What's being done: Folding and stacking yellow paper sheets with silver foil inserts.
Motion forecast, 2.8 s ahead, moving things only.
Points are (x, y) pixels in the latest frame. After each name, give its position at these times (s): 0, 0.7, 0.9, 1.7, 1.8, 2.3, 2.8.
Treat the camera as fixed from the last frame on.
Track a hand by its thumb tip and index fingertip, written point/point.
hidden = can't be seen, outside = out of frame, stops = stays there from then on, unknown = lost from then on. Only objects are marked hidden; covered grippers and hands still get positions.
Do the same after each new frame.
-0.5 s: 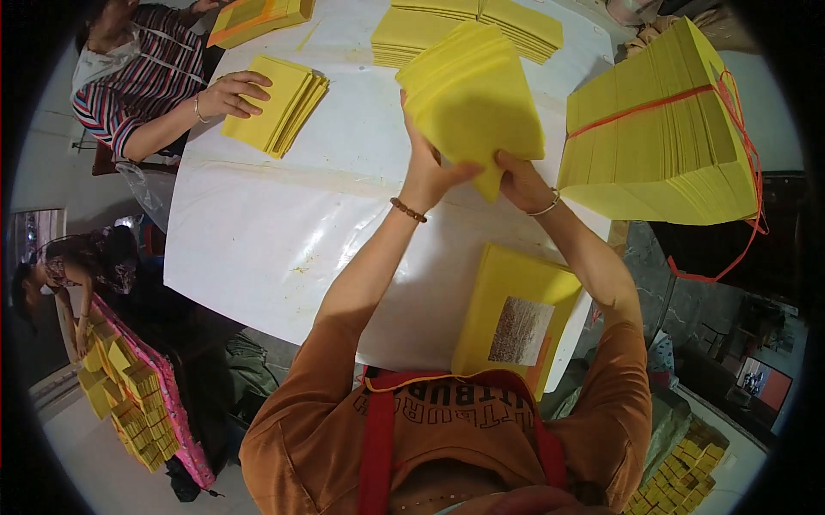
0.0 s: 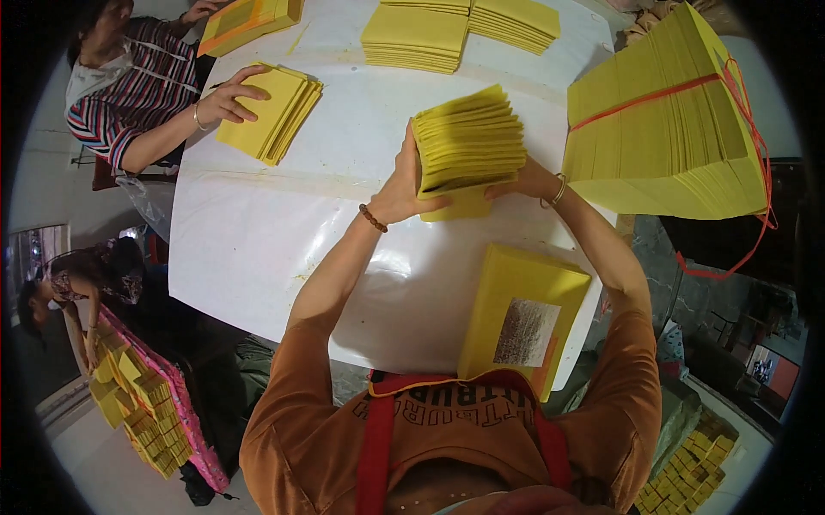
stack of folded yellow paper sheets: (468, 148) (486, 163) (487, 139) (485, 146) (485, 146) (494, 143) (495, 142)
left hand: (448, 198)/(416, 117) (461, 221)/(451, 139) (462, 213)/(453, 127) (484, 119)/(490, 70) (465, 103)/(451, 49) (472, 200)/(440, 104) (473, 183)/(456, 118)
right hand: (487, 203)/(474, 139) (489, 210)/(486, 152) (489, 200)/(485, 151) (487, 195)/(508, 118) (486, 191)/(514, 116) (491, 197)/(499, 134) (503, 187)/(527, 112)

